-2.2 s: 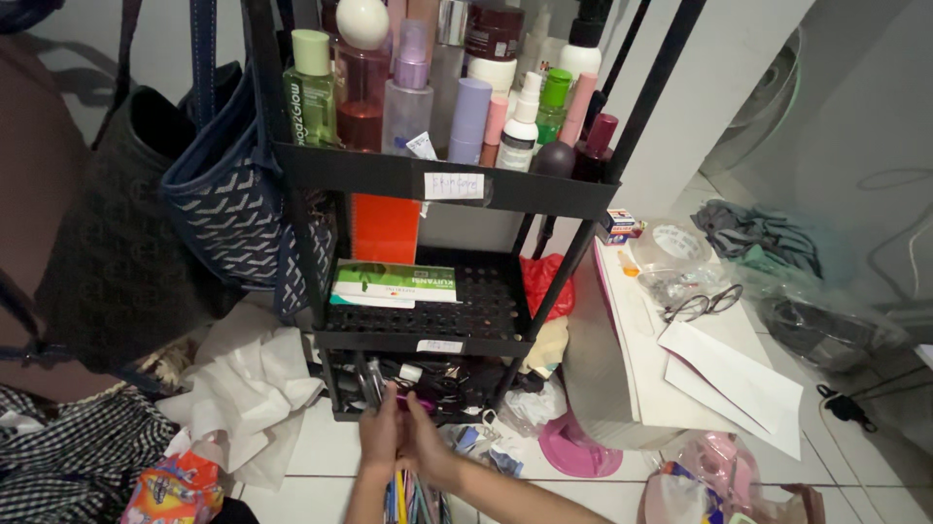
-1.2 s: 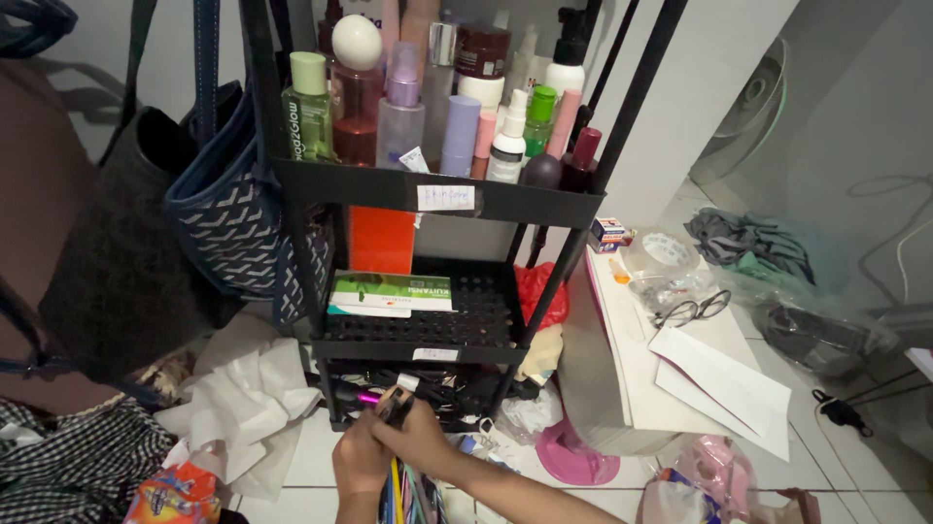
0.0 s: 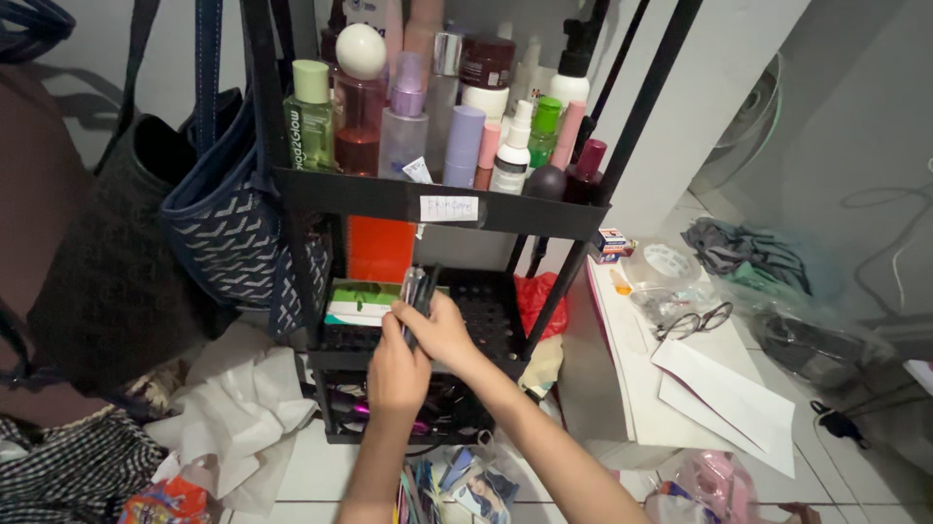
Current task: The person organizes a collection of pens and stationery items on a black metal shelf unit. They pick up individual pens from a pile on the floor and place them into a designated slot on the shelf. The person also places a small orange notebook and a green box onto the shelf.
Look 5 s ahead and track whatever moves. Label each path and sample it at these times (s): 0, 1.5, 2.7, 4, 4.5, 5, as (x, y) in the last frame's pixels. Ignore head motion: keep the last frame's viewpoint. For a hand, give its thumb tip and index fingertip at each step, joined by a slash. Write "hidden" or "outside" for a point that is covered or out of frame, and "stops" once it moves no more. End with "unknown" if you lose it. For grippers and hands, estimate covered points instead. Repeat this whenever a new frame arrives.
bunch of assorted pens: (418, 294) (369, 295) (357, 305) (350, 310) stops
left hand: (421, 336)/(394, 310) (368, 326)/(347, 298) (363, 327)/(347, 311) (381, 333)/(350, 325) (376, 331)/(359, 326) (377, 331)/(347, 316)
right hand: (397, 303)/(405, 310) (367, 296)/(364, 299) (366, 318)/(371, 305) (371, 310)/(366, 313) stops

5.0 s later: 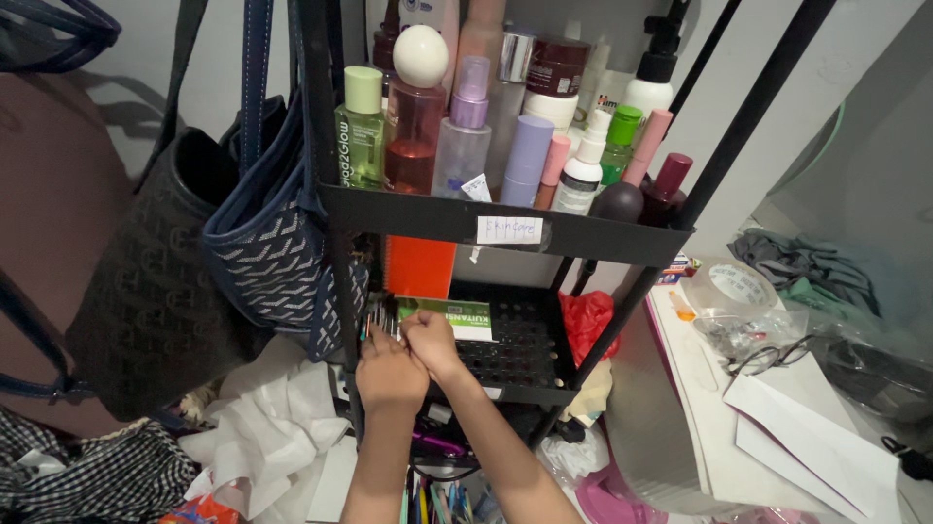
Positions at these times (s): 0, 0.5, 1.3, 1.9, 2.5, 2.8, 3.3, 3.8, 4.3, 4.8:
mint green pen: hidden hidden hidden hidden hidden hidden (403, 505) (404, 513) (380, 466) (429, 365)
left hand: (411, 347)/(381, 330) (411, 348)/(384, 338) (413, 362)/(404, 360) (414, 364)/(403, 352) (431, 497)/(425, 482) (411, 520)/(398, 523) outside outside (383, 486)/(371, 481) (415, 400)/(407, 390)
right hand: (406, 324)/(401, 330) (406, 326)/(401, 328) (412, 329)/(403, 324) (413, 321)/(404, 314) (417, 476)/(409, 455) (446, 521)/(447, 512) outside/(420, 523) outside/(419, 523) (427, 518)/(419, 506) (418, 395)/(413, 388)

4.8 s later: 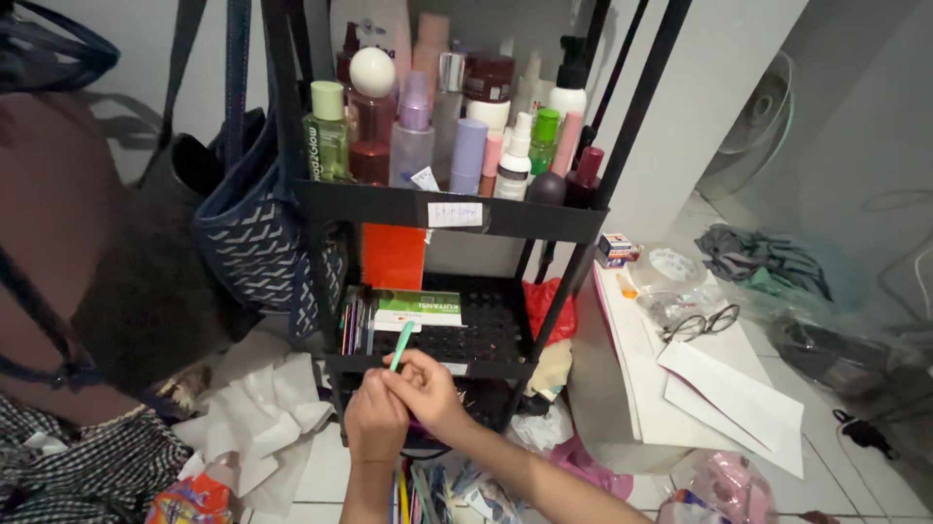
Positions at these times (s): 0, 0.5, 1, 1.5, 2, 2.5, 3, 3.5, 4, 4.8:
mint green pen: (401, 346) (423, 301) (379, 316) stops
slim black pen: (394, 495) (394, 495) (394, 495) (394, 495) (394, 495) (394, 495) (394, 495) (394, 495) (394, 495) (371, 478)
left hand: (390, 380)/(383, 371) (388, 365)/(378, 346) (394, 357)/(374, 356) (397, 358)/(371, 354) (397, 355)/(371, 355) (393, 365)/(371, 339) (369, 416)/(356, 401) (364, 440)/(358, 429) (365, 514)/(352, 505) (374, 518)/(360, 505)
right hand: (392, 373)/(387, 368) (423, 290)/(420, 291) (386, 329)/(393, 309) (383, 340)/(386, 321) (381, 337)/(385, 322) (383, 325)/(390, 314) (394, 328)/(389, 324) (382, 338)/(377, 322) (393, 518)/(388, 513) (378, 511)/(385, 507)

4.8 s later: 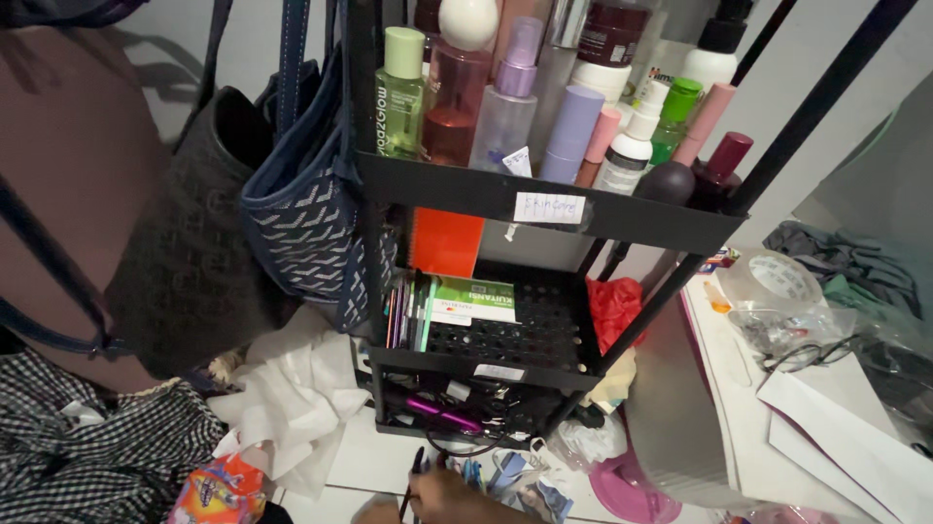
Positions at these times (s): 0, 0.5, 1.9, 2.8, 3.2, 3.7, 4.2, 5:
slim black pen: (411, 482) (393, 455) (445, 300) (456, 301) (462, 297) (438, 309) stops
left hand: (404, 505)/(390, 489) (386, 460)/(371, 451) (435, 392)/(428, 350) (430, 389)/(427, 350) (429, 388)/(426, 351) (430, 390)/(427, 352) (434, 401)/(429, 356) (403, 467)/(410, 446)
right hand: (409, 502)/(417, 498) (382, 473)/(394, 480) (441, 319)/(451, 307) (456, 312)/(452, 300) (461, 306)/(455, 292) (437, 326)/(443, 322) (443, 312)/(447, 312) (432, 325)/(434, 309)

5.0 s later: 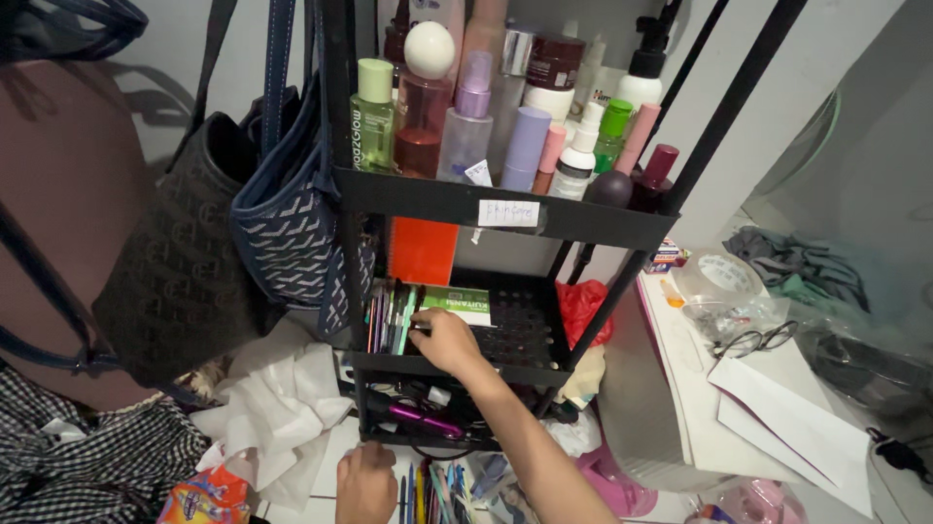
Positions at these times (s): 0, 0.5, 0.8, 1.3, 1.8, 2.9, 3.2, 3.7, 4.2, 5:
dark blue-grey pen: (402, 499) (402, 499) (402, 499) (410, 494) (405, 510) (442, 313) (429, 312) (424, 314) stops
left hand: (388, 476)/(395, 456) (381, 488)/(382, 470) (382, 495)/(379, 478) outside/(374, 518) (399, 522)/outside (435, 343)/(423, 328) (436, 356)/(418, 339) (437, 355)/(419, 338) (442, 409)/(435, 398) outside/(392, 519)
right hand: (413, 334)/(414, 319) (414, 330)/(416, 317) (400, 355)/(404, 348) (415, 505)/(404, 499) (403, 521)/(400, 514) (429, 318)/(443, 311) (423, 329)/(441, 314) (430, 334)/(430, 311) (425, 315)/(428, 306) (443, 503)/(453, 495)

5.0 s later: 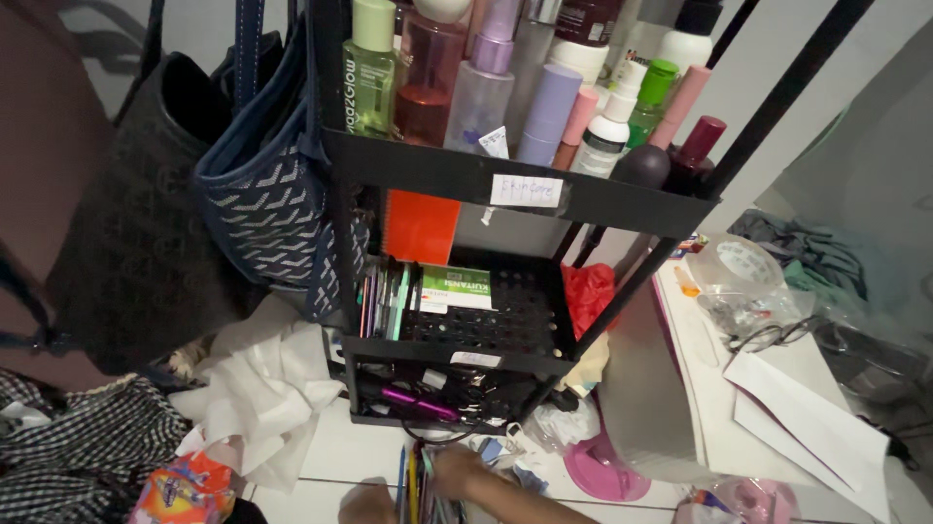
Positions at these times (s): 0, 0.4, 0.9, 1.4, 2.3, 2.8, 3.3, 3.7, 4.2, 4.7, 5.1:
pale pink pen: (421, 483) (414, 481) (414, 478) (454, 381) (442, 295) (424, 301) (425, 299) (422, 301) (431, 296) (421, 296) (426, 301)
left hand: (394, 505)/(380, 499) (394, 505)/(382, 502) (391, 489)/(385, 494) (407, 398)/(437, 392) (434, 334)/(423, 331) (433, 336)/(420, 329) (436, 336)/(416, 320) (433, 336)/(414, 318) (435, 334)/(417, 321) (435, 335)/(414, 316) (438, 361)/(428, 351)
right hand: (433, 485)/(443, 477) (425, 484)/(431, 472) (412, 472)/(417, 475) (449, 362)/(428, 336) (429, 310)/(444, 295) (427, 325)/(427, 300) (427, 320)/(422, 303) (427, 324)/(421, 311) (424, 319)/(441, 319) (425, 311)/(430, 310) (429, 312)/(435, 311)

